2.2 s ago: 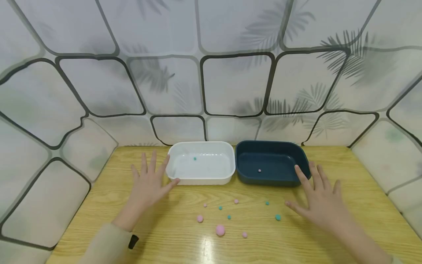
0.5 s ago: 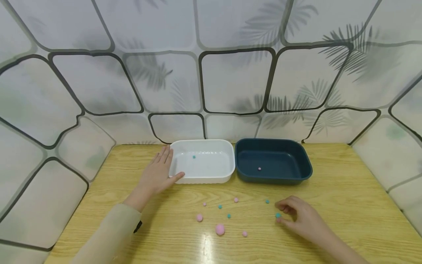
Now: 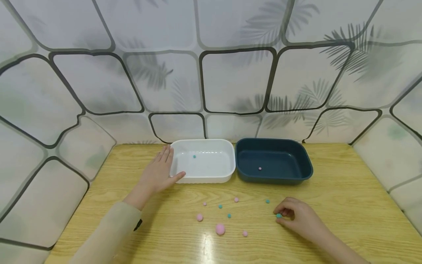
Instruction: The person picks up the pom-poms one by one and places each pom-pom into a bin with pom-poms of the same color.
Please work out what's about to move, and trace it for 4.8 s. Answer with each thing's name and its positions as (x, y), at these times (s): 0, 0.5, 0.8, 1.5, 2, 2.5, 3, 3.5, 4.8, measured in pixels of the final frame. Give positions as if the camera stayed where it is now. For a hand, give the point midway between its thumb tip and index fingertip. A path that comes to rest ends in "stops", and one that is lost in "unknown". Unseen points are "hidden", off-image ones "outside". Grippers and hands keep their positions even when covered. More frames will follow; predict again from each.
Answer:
larger teal pom-pom: (279, 216) (276, 211) (269, 200) (251, 175) (236, 160) (223, 152) (218, 153) (191, 159) (191, 159)
right hand: (273, 218) (272, 213) (266, 200) (249, 176) (235, 160) (222, 152) (217, 153) (217, 154) (246, 170)

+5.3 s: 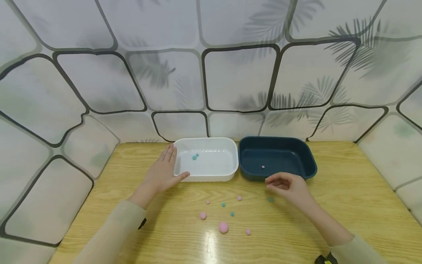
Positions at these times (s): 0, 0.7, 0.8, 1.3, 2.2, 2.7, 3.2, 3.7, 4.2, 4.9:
small teal pom-pom: (272, 200) (272, 200) (272, 200) (271, 200) (269, 195) (254, 177) (234, 160) (224, 151) (221, 151) (221, 160)
right hand: (266, 185) (271, 194) (271, 195) (269, 199) (267, 196) (253, 178) (234, 160) (223, 152) stops

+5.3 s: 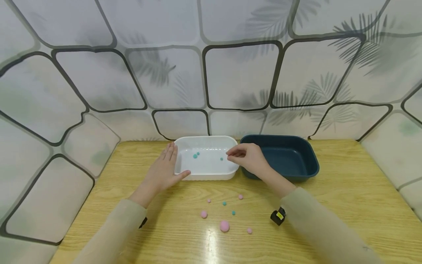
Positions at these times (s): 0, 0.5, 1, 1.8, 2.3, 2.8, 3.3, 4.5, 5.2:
small teal pom-pom: (233, 213) (233, 213) (233, 213) (233, 213) (234, 213) (234, 212) (232, 203) (223, 155) (220, 150)
right hand: (227, 156) (236, 179) (237, 199) (234, 212) (233, 213) (233, 213) (232, 202) (222, 155) (220, 150)

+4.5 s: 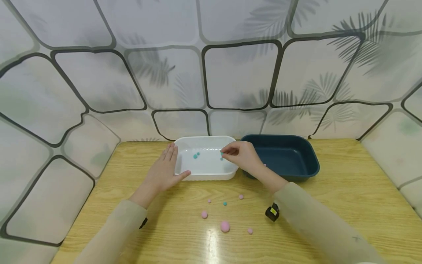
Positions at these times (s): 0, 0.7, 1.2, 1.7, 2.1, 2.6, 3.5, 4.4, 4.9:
small teal pom-pom: (222, 155) (220, 150) (195, 170) stops
right hand: (222, 155) (220, 150) (220, 150) (221, 151) (222, 161) (222, 179) (222, 194) (223, 203) (224, 204)

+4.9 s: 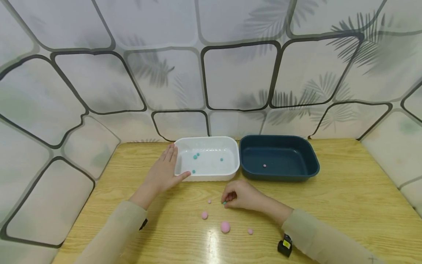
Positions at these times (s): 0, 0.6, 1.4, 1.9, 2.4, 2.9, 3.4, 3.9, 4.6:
small teal pom-pom: (224, 203) (224, 200) (220, 180) (217, 164) (218, 150) (219, 147) (219, 147) (196, 160) (196, 160)
right hand: (224, 205) (223, 201) (220, 182) (217, 164) (218, 150) (218, 146) (219, 147) (219, 146) (228, 145)

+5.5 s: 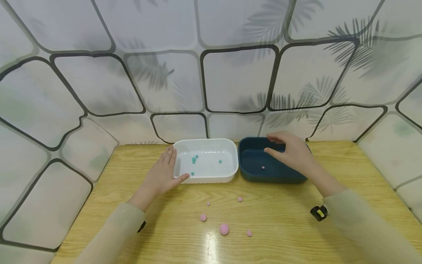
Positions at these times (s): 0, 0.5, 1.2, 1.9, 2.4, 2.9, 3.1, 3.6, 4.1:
right hand: (266, 144) (288, 148) (294, 157) stops

